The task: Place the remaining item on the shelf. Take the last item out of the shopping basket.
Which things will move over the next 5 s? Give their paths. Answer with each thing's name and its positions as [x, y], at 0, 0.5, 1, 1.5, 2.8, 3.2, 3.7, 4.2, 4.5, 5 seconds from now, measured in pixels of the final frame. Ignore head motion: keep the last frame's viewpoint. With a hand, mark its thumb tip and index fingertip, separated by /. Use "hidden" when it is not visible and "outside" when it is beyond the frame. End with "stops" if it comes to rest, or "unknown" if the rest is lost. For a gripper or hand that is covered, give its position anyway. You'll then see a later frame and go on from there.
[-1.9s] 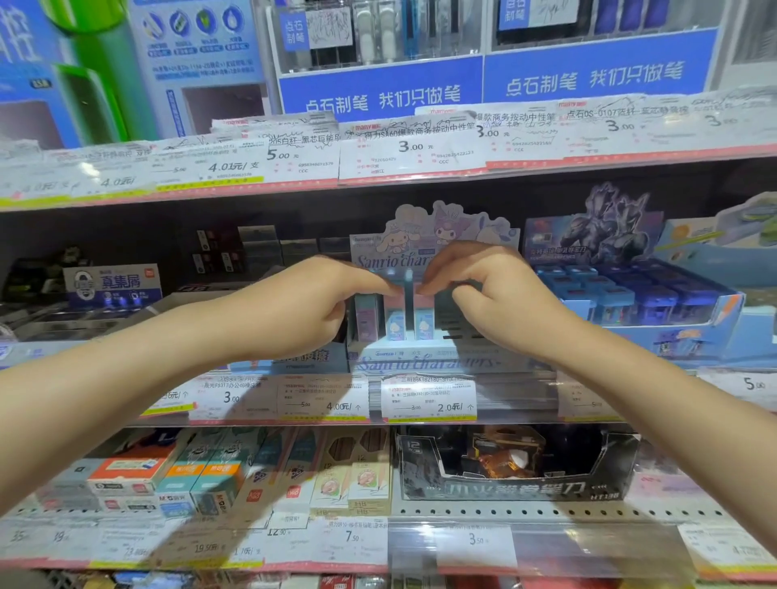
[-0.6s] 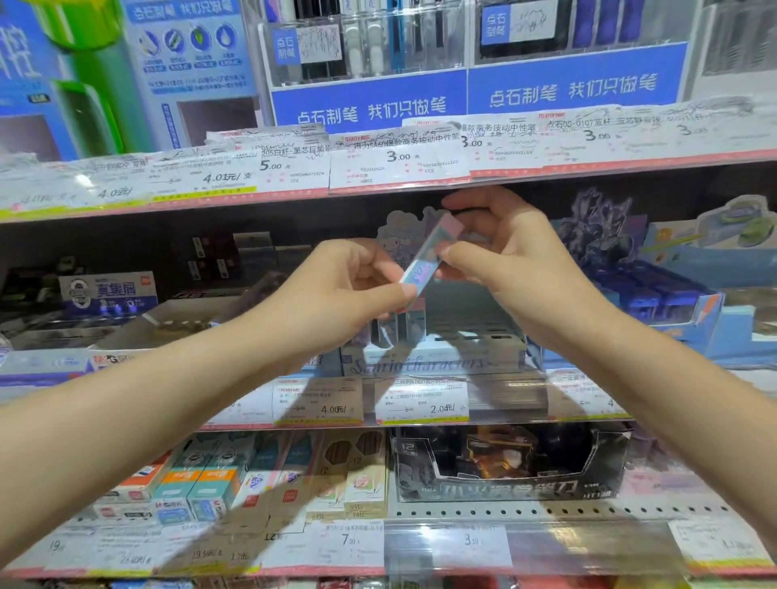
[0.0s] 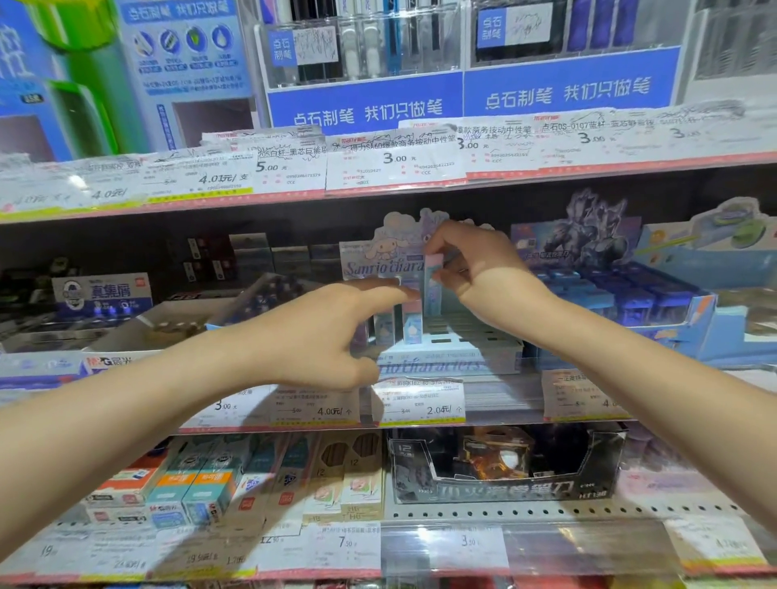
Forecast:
blue eraser with pink tip: [433, 284] [434, 298] [433, 297] [433, 299] [434, 301] [436, 298] [436, 298] hidden hidden hidden
left hand: [379, 364]/[420, 294] [369, 354]/[424, 297] [364, 355]/[424, 300] [364, 351]/[425, 296] [363, 344]/[427, 289] [408, 319]/[418, 300] [379, 517]/[366, 495] outside outside outside
right hand: [439, 264]/[425, 254] [444, 282]/[424, 276] [449, 269]/[420, 274] [441, 269]/[411, 268] [449, 279]/[430, 282] [449, 271]/[424, 236] [439, 457]/[453, 478] outside outside outside

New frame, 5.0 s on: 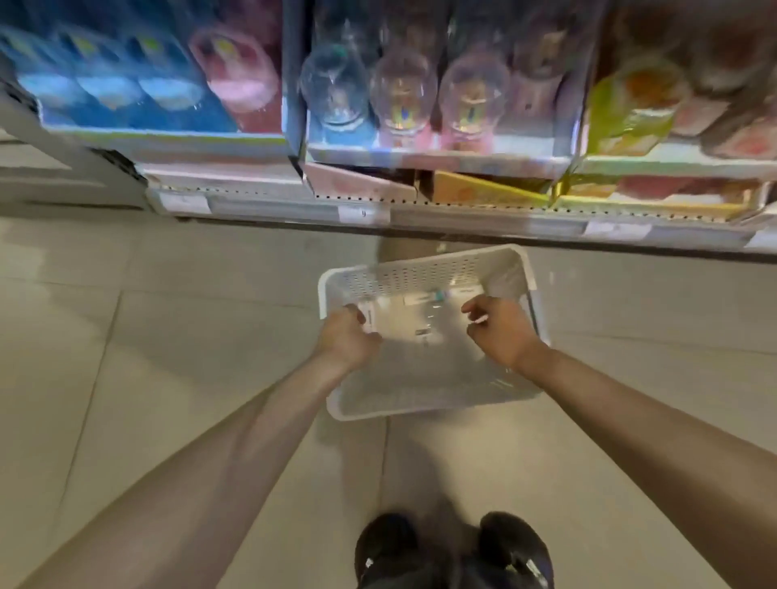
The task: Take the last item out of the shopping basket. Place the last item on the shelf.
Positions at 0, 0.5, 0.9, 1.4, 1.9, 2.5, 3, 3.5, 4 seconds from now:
blue eraser with pink tip: [427, 298] [427, 298] [427, 298] [430, 299] [421, 286] [377, 223] hidden hidden hidden
pink eraser with purple tip: hidden hidden [448, 294] [448, 296] [443, 309] [496, 260] hidden hidden hidden
left hand: [377, 334]/[370, 325] [379, 318]/[370, 306] [385, 337]/[370, 313] [414, 315]/[414, 288] [415, 320]/[413, 313] [409, 247]/[389, 300] unknown
right hand: [470, 327]/[459, 311] [426, 310]/[419, 296] [450, 314]/[439, 293] [468, 300]/[465, 285] [448, 310]/[456, 301] [467, 259]/[481, 288] unknown

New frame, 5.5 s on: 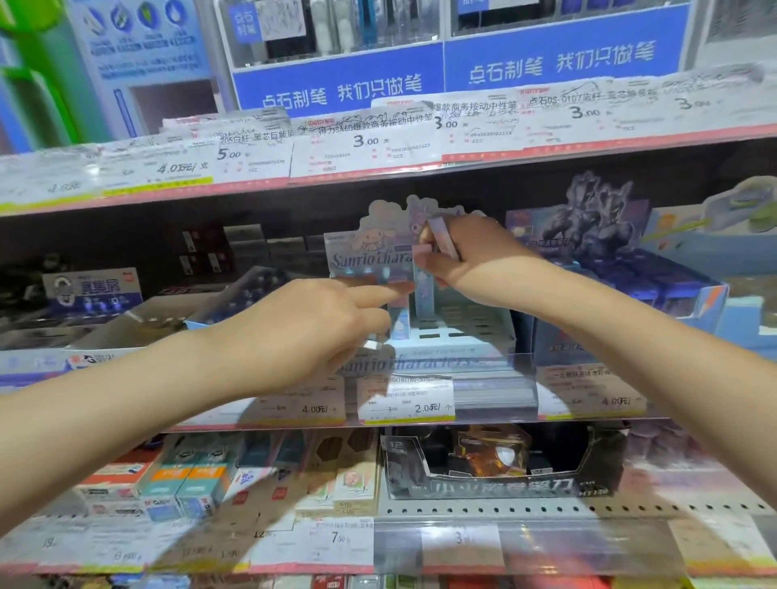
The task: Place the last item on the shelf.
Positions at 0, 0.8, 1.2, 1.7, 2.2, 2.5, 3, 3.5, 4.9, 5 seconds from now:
pink eraser with purple tip: [442, 239] [442, 252] [434, 256] [468, 295] [453, 311] [450, 291] [424, 286] [427, 289] [430, 305] [430, 305]
purple eraser with teal tip: hidden hidden hidden [474, 268] [489, 264] [483, 251] hidden hidden [488, 257] [482, 258]
blue and pink eraser with white back: hidden hidden hidden [377, 261] [379, 253] [366, 244] [371, 293] [367, 287] [375, 275] [378, 261]
left hand: [345, 344]/[390, 321] [357, 328]/[393, 308] unknown
right hand: [411, 246]/[429, 272] [421, 270]/[421, 240] [422, 270]/[435, 281] [415, 317]/[431, 313] [422, 299]/[420, 280] [430, 281]/[410, 237] [414, 276]/[405, 248] [418, 284]/[414, 255] [441, 214]/[426, 241] [451, 214]/[456, 223]

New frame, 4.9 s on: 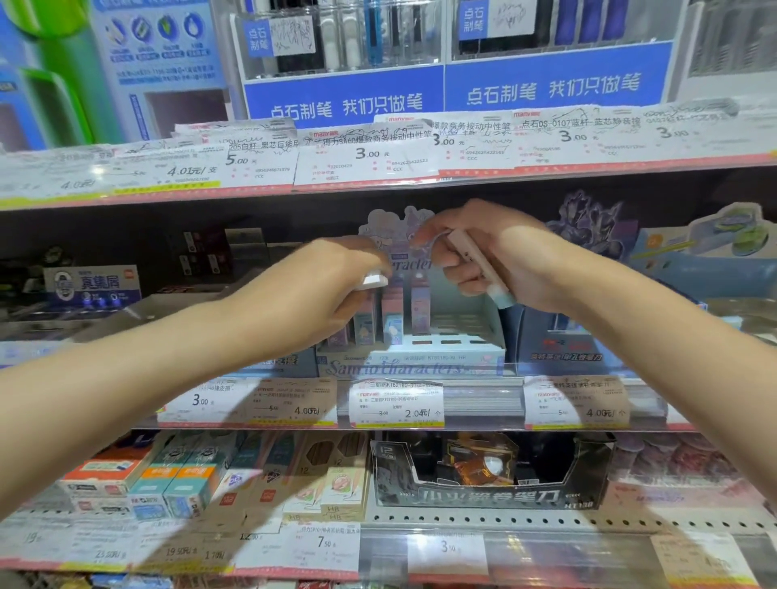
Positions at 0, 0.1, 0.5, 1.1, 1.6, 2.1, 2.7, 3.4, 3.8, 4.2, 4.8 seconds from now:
purple eraser with teal tip: [481, 267] [474, 268] [430, 262] [414, 280] [425, 282] [421, 298] [421, 314] stops
pink eraser: hidden hidden hidden hidden hidden hidden hidden [357, 321] [388, 305] [414, 284] [446, 278]
blue and pink eraser with white back: [371, 281] [374, 267] [382, 262] [371, 263] [359, 305] [351, 300] [349, 297] [352, 312] [357, 312] [344, 274] [354, 285]
left hand: [363, 283]/[378, 282] [376, 270]/[388, 271] [448, 293]/[422, 303] [407, 281]/[380, 311] [344, 306]/[387, 293] [341, 301]/[380, 296] [340, 303]/[378, 299] [409, 320]/[414, 312] [428, 314]/[440, 316] [384, 291]/[373, 324] [342, 286]/[391, 275]
right hand: [437, 225]/[422, 250] [446, 225]/[451, 234] [427, 234]/[433, 227] [424, 281]/[394, 238] [422, 275]/[411, 245] [418, 293]/[408, 262] [430, 288]/[407, 298] [398, 274]/[379, 258] [405, 277]/[400, 280] [441, 275]/[433, 272] [431, 276]/[407, 248]

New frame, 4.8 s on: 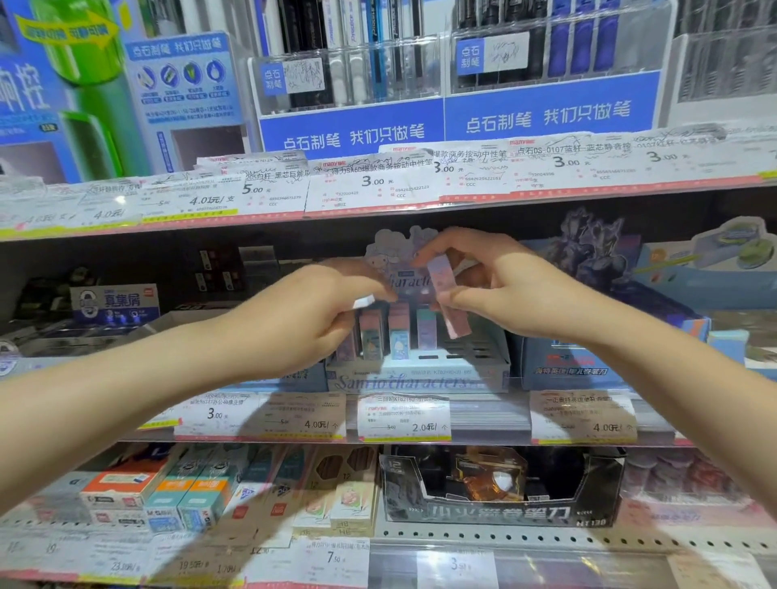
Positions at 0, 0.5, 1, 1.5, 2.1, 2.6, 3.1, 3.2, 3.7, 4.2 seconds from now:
pink eraser: [448, 296] [427, 327] [427, 336] stops
blue and pink eraser with white back: [362, 302] [358, 316] [356, 315] [369, 289] [403, 314] [435, 287] [449, 309] [449, 315] [452, 327] [454, 331]
left hand: [350, 304]/[397, 293] [342, 325]/[398, 314] [344, 327]/[401, 317] [395, 310]/[401, 332] [386, 324]/[389, 313] [401, 317]/[409, 277] [381, 380]/[431, 309] [381, 379]/[431, 312] [377, 379]/[432, 317] [375, 373]/[431, 316]
right hand: [436, 293]/[412, 267] [415, 331]/[404, 305] [442, 314]/[402, 318] [398, 284]/[380, 255] [431, 342]/[442, 329] [427, 294]/[405, 243] [440, 307]/[424, 267] [439, 311]/[422, 277] [441, 332]/[437, 303] [443, 322]/[445, 315]

